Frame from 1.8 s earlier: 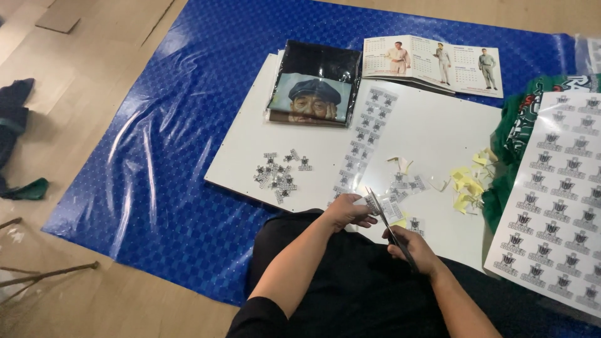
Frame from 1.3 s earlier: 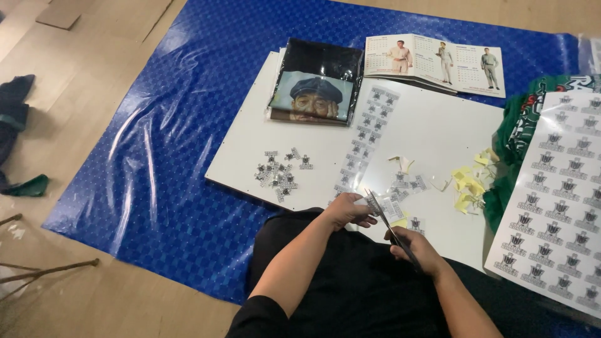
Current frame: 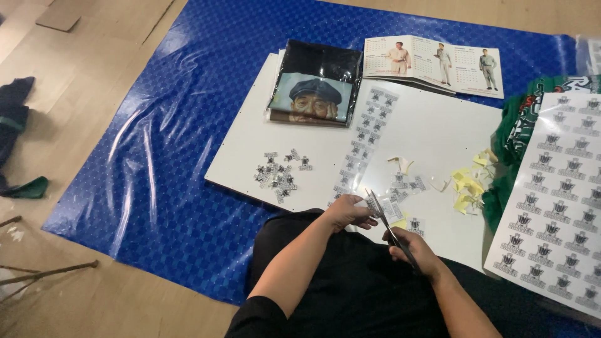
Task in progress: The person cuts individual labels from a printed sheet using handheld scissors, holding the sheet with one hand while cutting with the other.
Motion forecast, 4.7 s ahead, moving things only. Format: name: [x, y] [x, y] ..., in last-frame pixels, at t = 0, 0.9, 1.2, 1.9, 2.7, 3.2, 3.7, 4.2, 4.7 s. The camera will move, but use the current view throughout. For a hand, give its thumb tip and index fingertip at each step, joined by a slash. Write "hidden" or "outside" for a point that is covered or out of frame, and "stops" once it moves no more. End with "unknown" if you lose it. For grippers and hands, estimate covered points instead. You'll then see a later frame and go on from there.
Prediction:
left hand: [371, 212]/[365, 203] [375, 214]/[372, 212] [374, 215]/[373, 213] [373, 215]/[372, 214] [375, 213]/[372, 210] stops

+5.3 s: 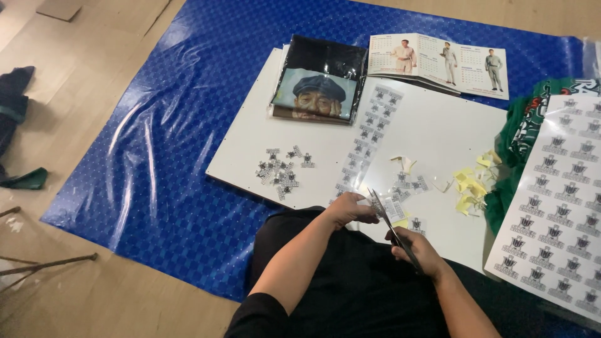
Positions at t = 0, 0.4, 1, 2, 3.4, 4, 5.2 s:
left hand: [375, 213]/[373, 209] [375, 212]/[373, 210] [376, 216]/[373, 209] [379, 219]/[374, 214] [377, 220]/[375, 220] [379, 225]/[374, 225] [378, 229]/[377, 226]

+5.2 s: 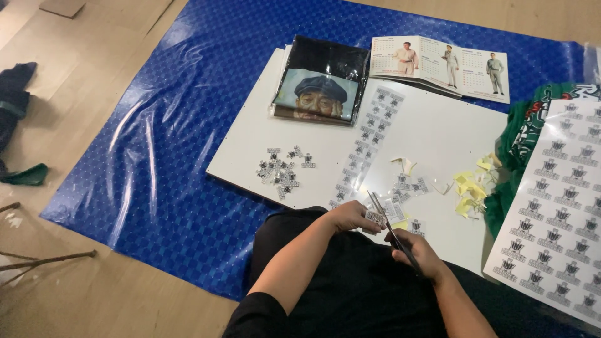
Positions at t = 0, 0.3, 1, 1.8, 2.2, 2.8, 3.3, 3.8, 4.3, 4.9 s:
left hand: [379, 230]/[378, 227] [378, 230]/[379, 226] [373, 227]/[371, 225] [373, 224]/[370, 224] [373, 225]/[371, 223] [372, 219]/[371, 220] stops

